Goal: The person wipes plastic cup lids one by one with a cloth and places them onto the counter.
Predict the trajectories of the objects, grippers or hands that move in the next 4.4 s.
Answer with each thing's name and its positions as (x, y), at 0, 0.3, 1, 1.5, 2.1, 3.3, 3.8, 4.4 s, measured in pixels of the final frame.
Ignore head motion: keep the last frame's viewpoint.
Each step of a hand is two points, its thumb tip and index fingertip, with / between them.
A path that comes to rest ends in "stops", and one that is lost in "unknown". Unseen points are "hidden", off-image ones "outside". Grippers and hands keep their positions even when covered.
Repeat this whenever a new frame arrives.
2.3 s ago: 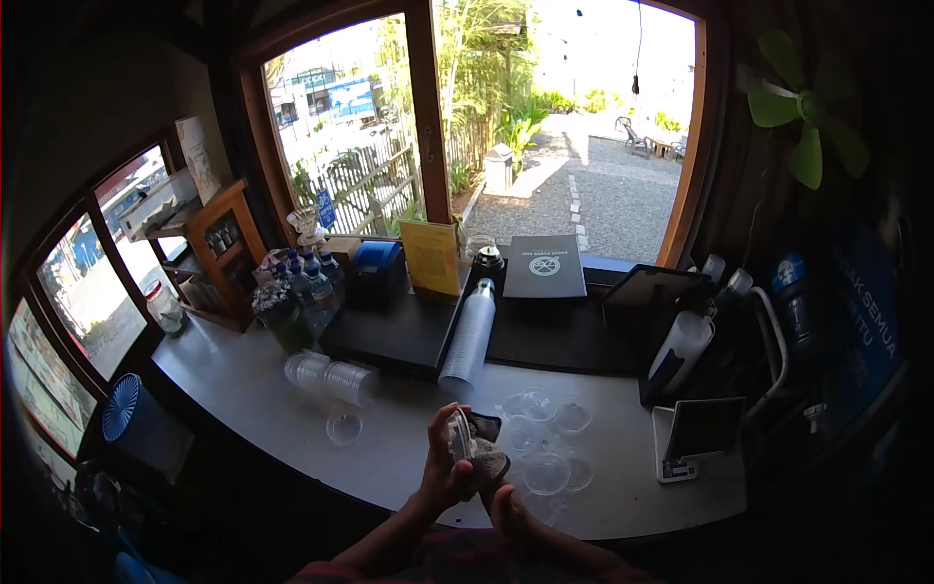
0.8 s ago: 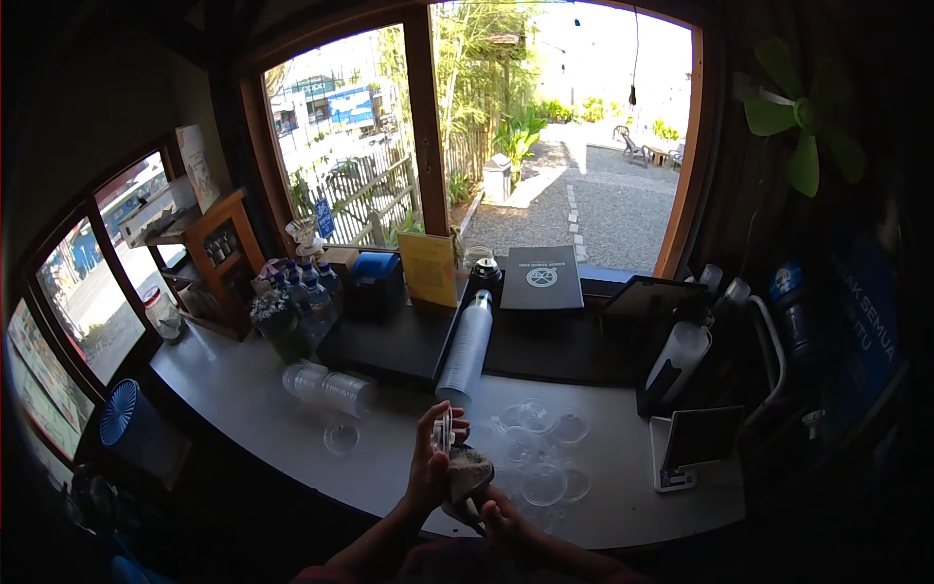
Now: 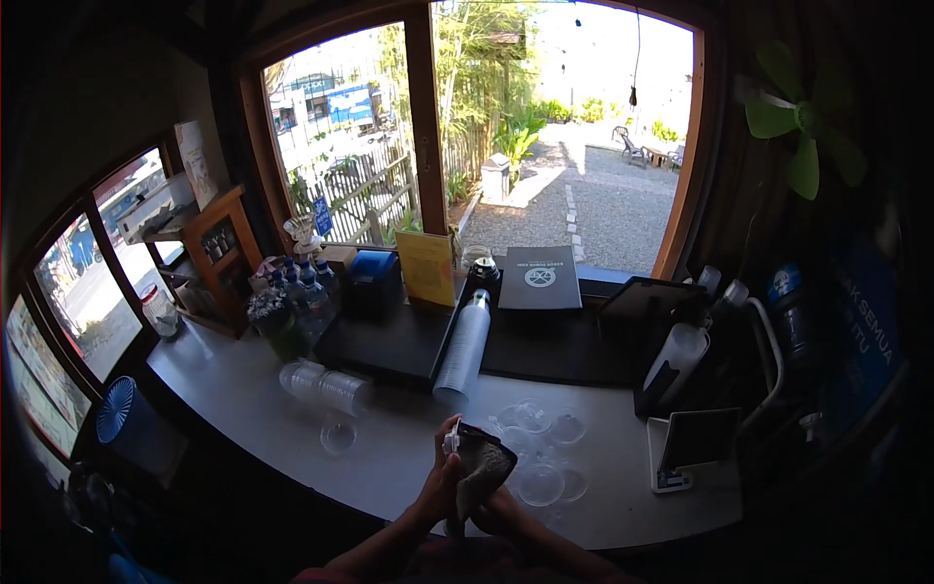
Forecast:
grey cloth with dark trim: (483, 467) (480, 472) (483, 459) (472, 461) (596, 434) (568, 455) (502, 459) (520, 445)
clear plastic cup lid: (452, 441) (452, 440) (469, 438) (437, 418) (490, 487) (490, 487) hidden hidden
clear plastic cup lid: (337, 437) (337, 437) (337, 437) (337, 437) (337, 437) (364, 434) (476, 470) (474, 460)
left hand: (451, 453)/(456, 418) (441, 451)/(459, 414) (458, 443)/(462, 397) (423, 429)/(430, 376) (519, 459)/(508, 420) (365, 451)/(359, 446) (491, 484)/(490, 466) (480, 471)/(486, 462)
right hand: (457, 496)/(449, 478) (461, 497)/(453, 479) (479, 507)/(482, 443) (477, 479)/(467, 461) (652, 435)/(620, 403) (622, 437)/(586, 412) (476, 502)/(466, 463) (477, 496)/(477, 456)

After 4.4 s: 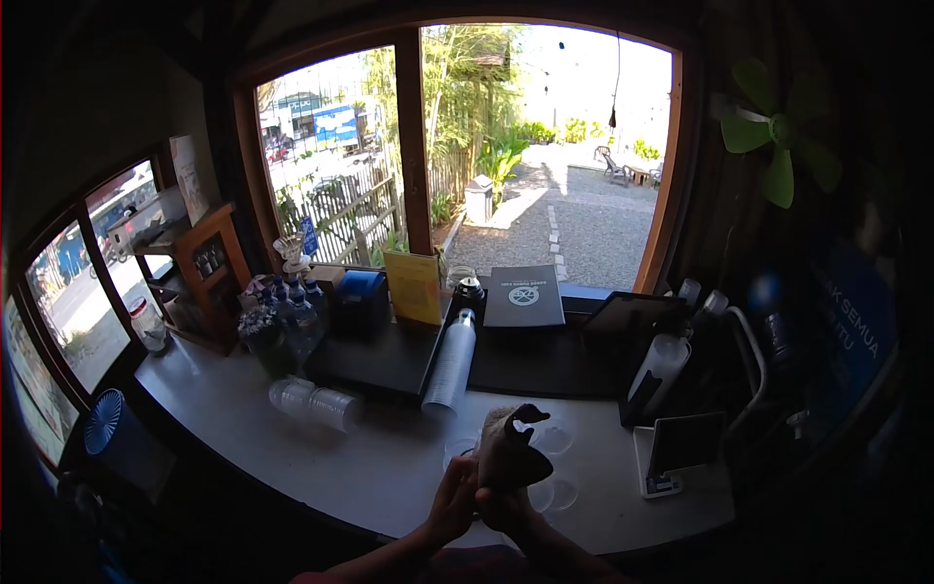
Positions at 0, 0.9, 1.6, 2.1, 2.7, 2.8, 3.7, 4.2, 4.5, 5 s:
grey cloth with dark trim: (509, 451) (497, 475) (482, 477) (484, 482) (495, 483) (495, 483) (476, 483) (479, 489) (474, 489) (529, 483)
clear plastic cup lid: (468, 457) (465, 449) (454, 465) (450, 463) (459, 471) (461, 475) (450, 473) (442, 471) (439, 478) (462, 448)
left hand: (472, 477)/(478, 469) (428, 432)/(444, 432) (435, 436)/(457, 438) (429, 430)/(451, 423) (436, 440)/(468, 435) (439, 443)/(470, 438) (431, 435)/(468, 426) (422, 440)/(456, 436) (422, 451)/(460, 443) (437, 439)/(444, 443)
right hand: (470, 501)/(468, 463) (542, 460)/(494, 457) (507, 483)/(457, 491) (520, 490)/(465, 479) (525, 487)/(474, 478) (525, 491)/(472, 478) (486, 509)/(454, 497) (518, 486)/(476, 478) (496, 503)/(467, 479) (615, 452)/(570, 432)

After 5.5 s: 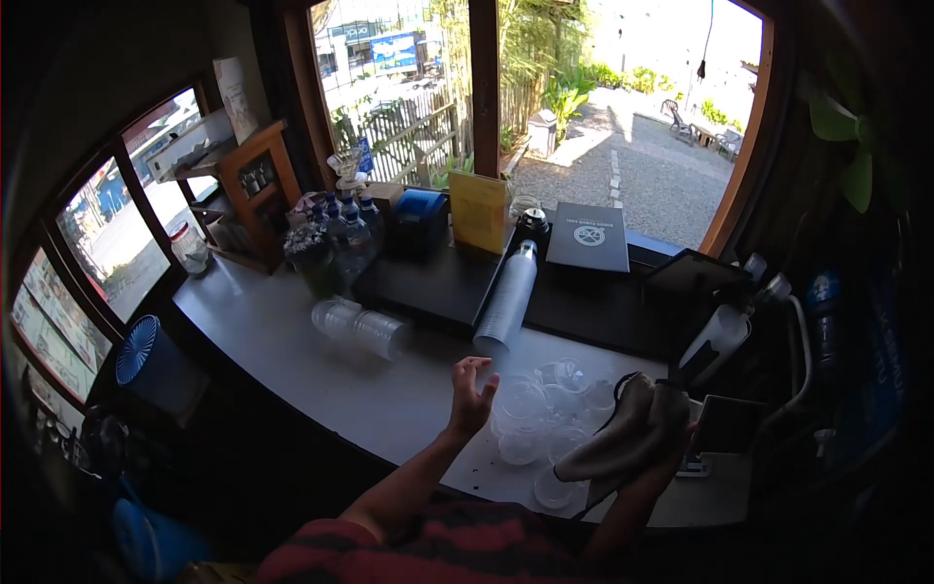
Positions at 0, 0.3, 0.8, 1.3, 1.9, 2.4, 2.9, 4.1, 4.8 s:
grey cloth with dark trim: (630, 437) (635, 418) (599, 435) (584, 458) (561, 526) (566, 502) (546, 499) (499, 398) (394, 417)
clear plastic cup lid: hidden (390, 333) (398, 353) (409, 382) (479, 454) (474, 429) (447, 401) (423, 383) (365, 375)
left hand: (498, 377)/(489, 365) (393, 346)/(381, 336) (381, 345)/(374, 345) (387, 381)/(391, 384) (481, 458)/(484, 467) (465, 428)/(480, 439) (431, 403)/(435, 411) (437, 387)/(425, 352) (329, 396)/(375, 351)
right hand: (697, 429)/(672, 398) (701, 418)/(678, 388) (668, 423)/(637, 399) (654, 432)/(622, 423) (556, 502)/(558, 521) (560, 475)/(556, 489) (550, 475)/(540, 484) (573, 393)/(555, 382) (379, 478)/(381, 450)

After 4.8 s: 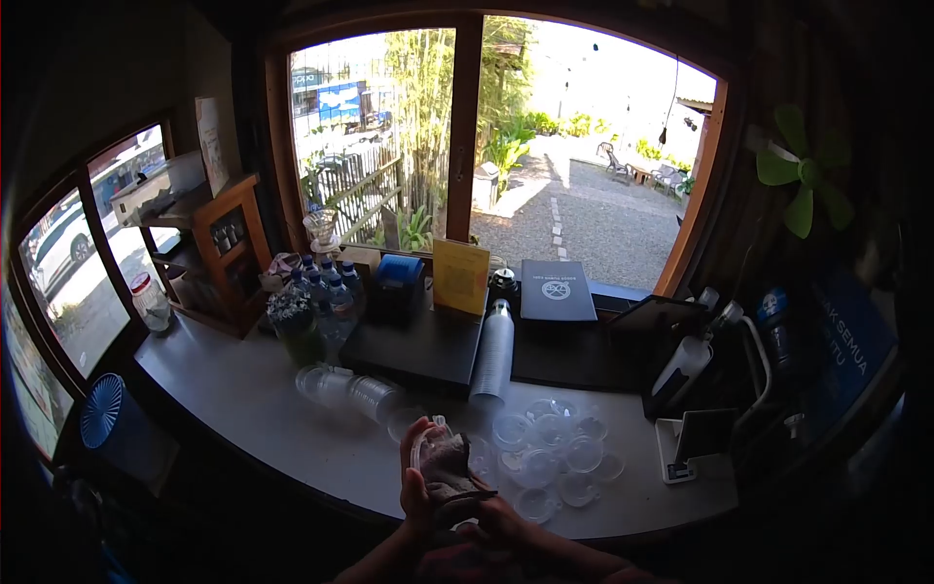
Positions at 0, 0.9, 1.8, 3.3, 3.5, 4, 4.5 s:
grey cloth with dark trim: (451, 477) (421, 503) (601, 480) (586, 444) (575, 470) (576, 443) (621, 447)
clear plastic cup lid: (426, 445) (392, 475) (579, 470) (593, 449) (589, 450) (574, 454) (535, 460)
left hand: (404, 471)/(424, 422) (382, 507)/(391, 460) (584, 485)/(574, 474) (613, 473)/(604, 469) (597, 476)/(591, 465) (572, 486)/(576, 470) (525, 455)/(520, 439)
right hand: (452, 534)/(441, 509) (411, 550)/(397, 521) (607, 463)/(604, 452) (597, 458)/(578, 457) (605, 455)/(569, 457) (593, 449)/(572, 442) (666, 441)/(649, 423)

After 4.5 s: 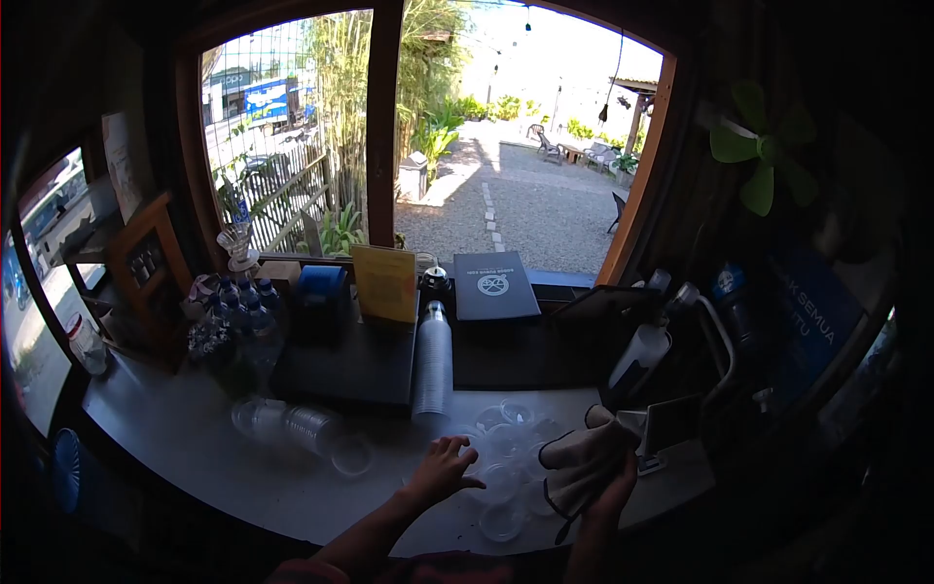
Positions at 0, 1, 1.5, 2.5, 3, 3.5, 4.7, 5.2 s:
grey cloth with dark trim: (585, 460) (555, 484) (542, 491) (446, 488) (444, 483) (429, 481) (440, 477) (441, 483)
clear plastic cup lid: (350, 454) (361, 460) (345, 450) (423, 474) (428, 468) (403, 462) stops
left hand: (482, 477)/(473, 460) (344, 456)/(343, 444) (330, 442)/(328, 436) (417, 483)/(407, 473) (423, 485)/(418, 443) (372, 466)/(407, 434) (386, 474)/(420, 432) (393, 485)/(404, 428)
right hand: (635, 448)/(613, 431) (625, 463)/(586, 452) (608, 465)/(575, 458) (477, 502)/(463, 471) (430, 516)/(429, 480) (411, 511)/(402, 479) (427, 498)/(415, 471) (419, 496)/(411, 473)

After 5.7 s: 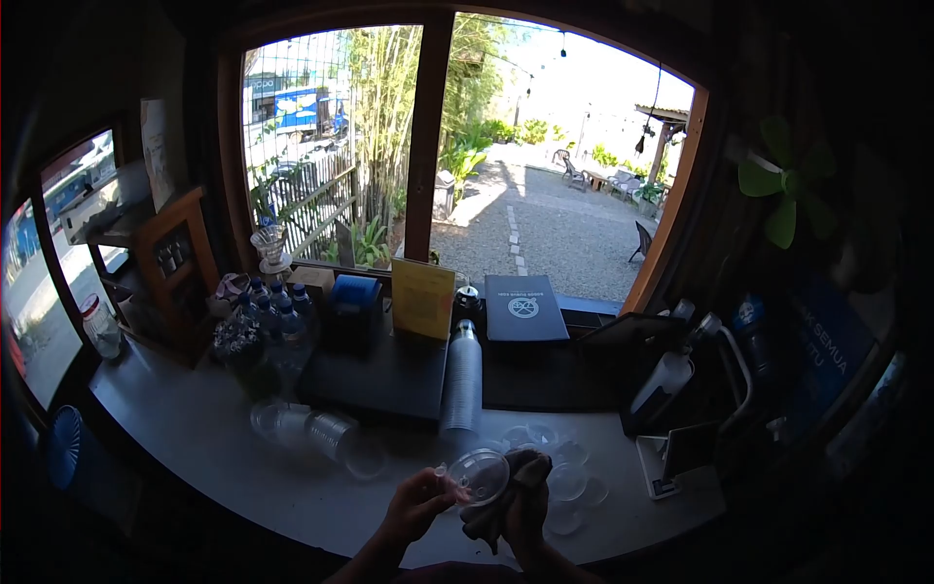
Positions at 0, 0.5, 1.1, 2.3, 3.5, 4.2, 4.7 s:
grey cloth with dark trim: (511, 493) (515, 476) (561, 455) (589, 456) (494, 485) (492, 457) (487, 462)
clear plastic cup lid: (477, 476) (497, 499) (511, 498) (513, 499) hidden hidden hidden
clear plastic cup lid: (365, 457) (365, 457) (365, 457) (381, 457) (475, 468) (479, 478) (483, 473)
left hand: (449, 495)/(453, 487) (494, 531)/(501, 510) (500, 510)/(500, 501) (380, 474)/(379, 461) (458, 496)/(468, 501) (487, 509)/(494, 499) (477, 506)/(480, 502)
right hand: (539, 463)/(514, 461) (498, 482)/(505, 459) (577, 467)/(582, 441) (623, 471)/(618, 448) (452, 507)/(464, 476) (489, 487)/(490, 466) (485, 497)/(489, 466)

